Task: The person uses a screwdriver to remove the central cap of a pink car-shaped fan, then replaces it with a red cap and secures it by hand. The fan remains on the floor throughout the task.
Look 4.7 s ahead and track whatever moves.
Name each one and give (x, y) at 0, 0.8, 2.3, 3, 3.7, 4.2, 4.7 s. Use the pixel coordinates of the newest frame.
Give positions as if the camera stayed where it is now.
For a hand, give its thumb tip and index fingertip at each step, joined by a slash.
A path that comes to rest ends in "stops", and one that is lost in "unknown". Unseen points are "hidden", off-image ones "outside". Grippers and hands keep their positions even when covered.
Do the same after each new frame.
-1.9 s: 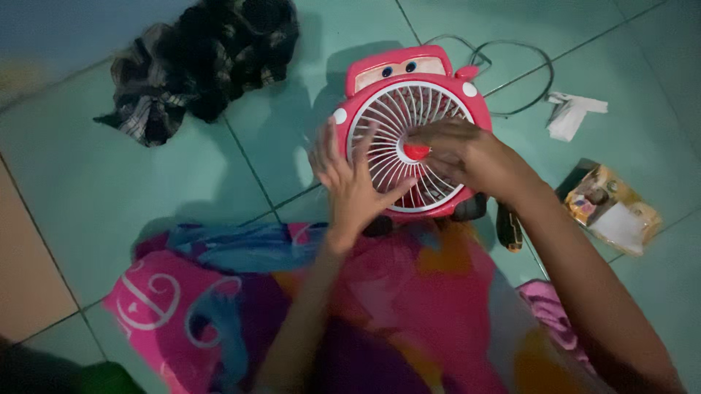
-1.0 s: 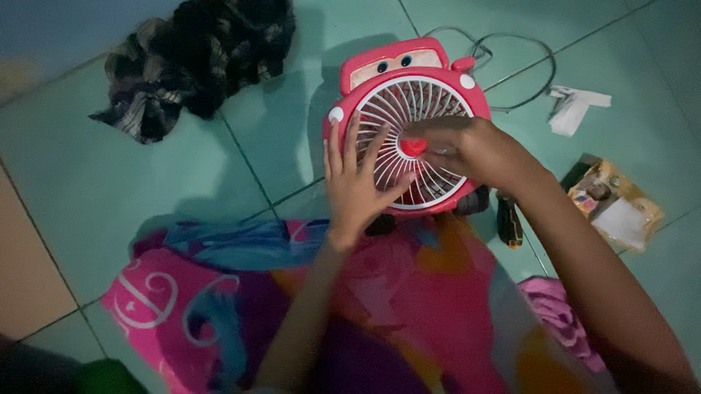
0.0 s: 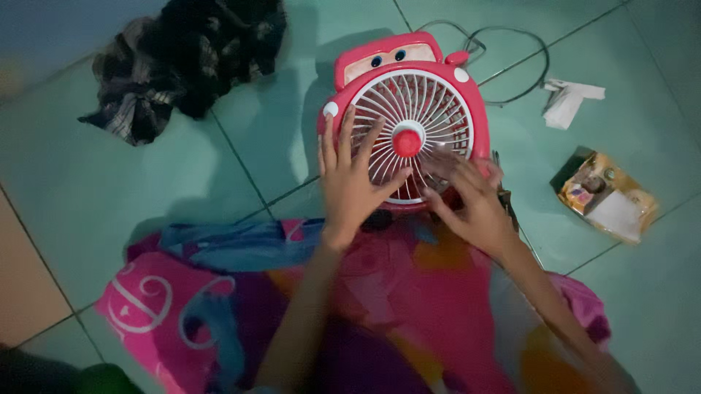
round red cap: (406, 142) (380, 172) (406, 131) (407, 132) (409, 135) (408, 136) (403, 133)
left hand: (412, 171)/(381, 119) (416, 184)/(363, 126) (414, 177)/(384, 124) (416, 178)/(383, 123) (416, 177)/(384, 121) (416, 179)/(383, 126) (412, 177)/(371, 124)
right hand: (426, 196)/(429, 162) (393, 192)/(370, 165) (391, 135)/(424, 132) (407, 145)/(425, 137) (416, 136)/(437, 129) (417, 151)/(414, 125) (414, 154)/(408, 114)

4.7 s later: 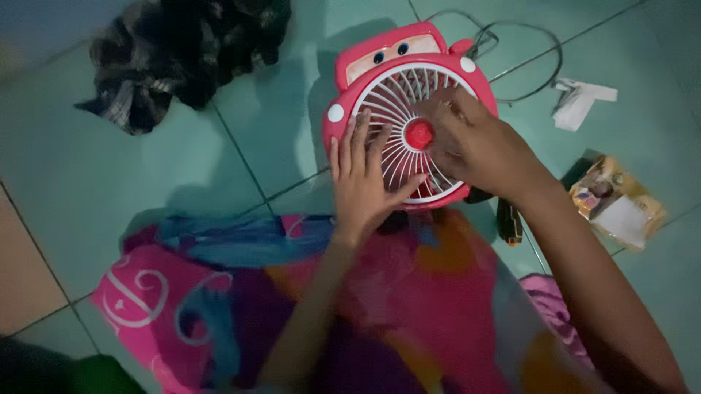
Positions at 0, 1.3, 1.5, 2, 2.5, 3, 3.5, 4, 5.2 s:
pink car-shaped fan: (412, 118) (417, 134) (418, 135) (420, 134) (420, 134) (414, 131) (418, 137) (420, 137) (418, 128)
round red cap: (418, 134) (418, 140) (419, 142) (424, 139) (423, 141) (416, 138) (420, 142) (418, 142) (430, 142)
left hand: (424, 178)/(384, 123) (421, 185)/(392, 129) (419, 187)/(394, 129) (422, 189)/(397, 132) (427, 190)/(397, 137) (432, 182)/(387, 136) (415, 186)/(390, 133) (415, 188)/(399, 130) (401, 169)/(364, 122)
right hand: (429, 155)/(424, 114) (407, 141)/(432, 126) (404, 136)/(441, 140) (439, 157)/(434, 122) (426, 165)/(435, 139) (410, 150)/(433, 132) (427, 159)/(422, 121) (426, 164)/(427, 131) (507, 167)/(513, 170)

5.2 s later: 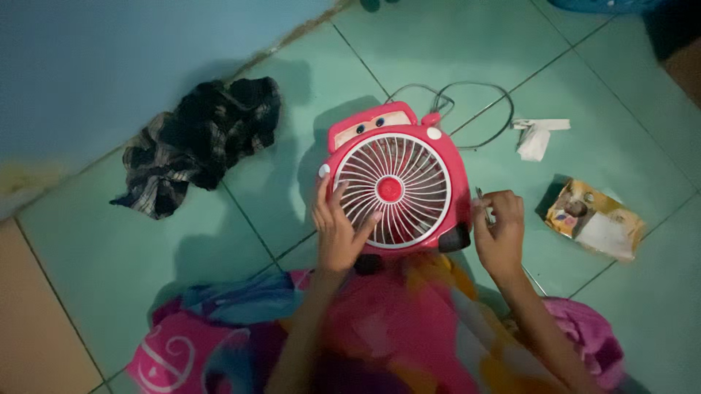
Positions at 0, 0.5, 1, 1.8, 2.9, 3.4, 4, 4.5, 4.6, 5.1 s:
left hand: (380, 216)/(344, 179) (381, 216)/(353, 177) (369, 208)/(359, 177) (396, 241)/(367, 181) (394, 228)/(353, 191) (376, 214)/(350, 201) (363, 216)/(353, 211) (389, 224)/(326, 188) (386, 229)/(319, 183) (368, 206)/(332, 159)
right hand: (473, 203)/(479, 205) (435, 220)/(448, 202) (415, 214)/(419, 188) (410, 209)/(394, 189) (403, 209)/(397, 185) (420, 203)/(430, 186) (452, 169)/(467, 148) (398, 208)/(394, 178) (399, 205)/(391, 173) (413, 198)/(408, 188)

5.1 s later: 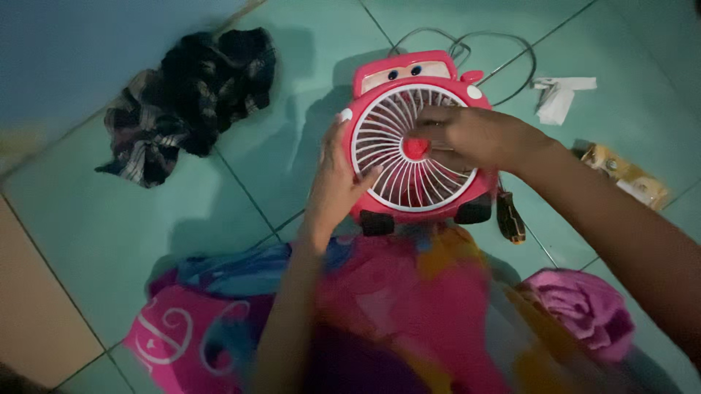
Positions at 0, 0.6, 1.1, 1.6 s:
left hand: (381, 169)/(343, 117) (376, 145)/(355, 106) (371, 141)/(354, 108) (346, 158)/(333, 138)
right hand: (430, 161)/(425, 149) (422, 166)/(412, 140) (410, 149)/(424, 123) (472, 155)/(483, 129)

